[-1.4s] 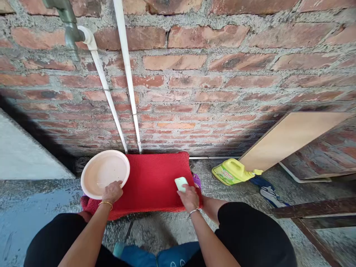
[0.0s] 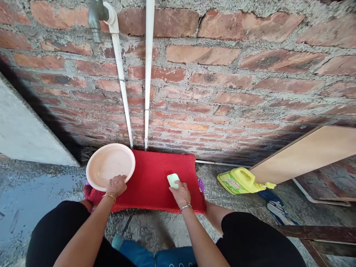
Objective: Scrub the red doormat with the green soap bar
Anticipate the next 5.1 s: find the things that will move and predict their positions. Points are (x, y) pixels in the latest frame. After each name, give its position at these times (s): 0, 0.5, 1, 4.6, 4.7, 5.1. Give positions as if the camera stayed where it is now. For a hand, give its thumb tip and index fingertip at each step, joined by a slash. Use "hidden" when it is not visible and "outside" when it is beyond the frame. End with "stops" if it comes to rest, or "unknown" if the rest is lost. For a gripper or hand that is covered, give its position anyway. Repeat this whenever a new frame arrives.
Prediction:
pale green soap bar: (174, 182) (157, 181) (181, 185) (162, 191) (162, 191) (163, 188)
right hand: (171, 188)/(173, 184) (156, 188)/(157, 182) (176, 188)/(180, 186) unknown

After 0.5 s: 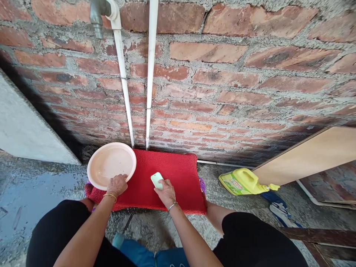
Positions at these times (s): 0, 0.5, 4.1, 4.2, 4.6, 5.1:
pale green soap bar: (158, 181) (183, 185) (164, 191) stops
right hand: (157, 188)/(158, 182) (178, 188)/(181, 186) unknown

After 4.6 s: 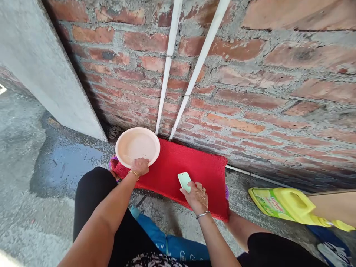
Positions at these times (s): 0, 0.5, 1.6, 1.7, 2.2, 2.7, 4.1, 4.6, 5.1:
pale green soap bar: (186, 183) (184, 183) (180, 193) (186, 195) (192, 199) hidden (208, 195) (201, 191) (194, 185)
right hand: (183, 189)/(187, 185) (182, 191)/(184, 186) (177, 201)/(180, 195) (182, 201)/(185, 195) (189, 209)/(192, 204) unknown

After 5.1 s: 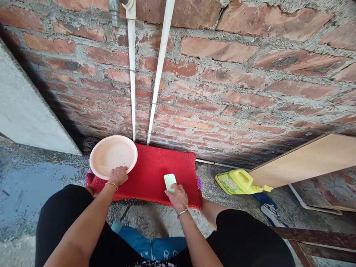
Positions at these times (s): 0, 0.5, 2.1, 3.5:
pale green soap bar: (171, 182) (180, 180) (185, 178) (150, 167)
right hand: (168, 190)/(171, 189) (175, 187)/(179, 186) (178, 182)/(182, 182) (148, 175)/(150, 171)

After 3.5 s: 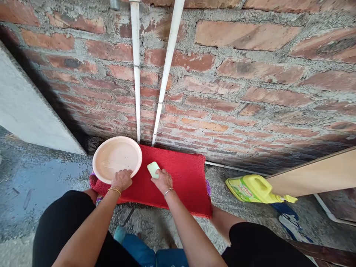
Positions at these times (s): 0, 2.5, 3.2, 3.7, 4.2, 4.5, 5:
pale green soap bar: (155, 171) (173, 164) (198, 170) (149, 158) (151, 155) (152, 153) (192, 159)
right hand: (152, 179)/(155, 175) (168, 169)/(172, 168) (191, 170)/(194, 172) (147, 166)/(150, 162) unknown

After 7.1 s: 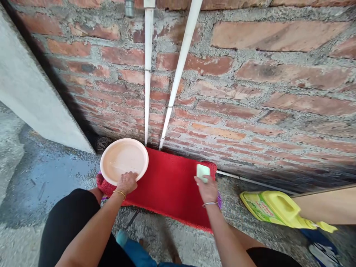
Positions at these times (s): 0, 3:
pale green soap bar: (203, 174) (167, 160)
left hand: (133, 180)/(137, 176) (134, 171)/(132, 163)
right hand: (195, 177)/(200, 177) (162, 164)/(166, 163)

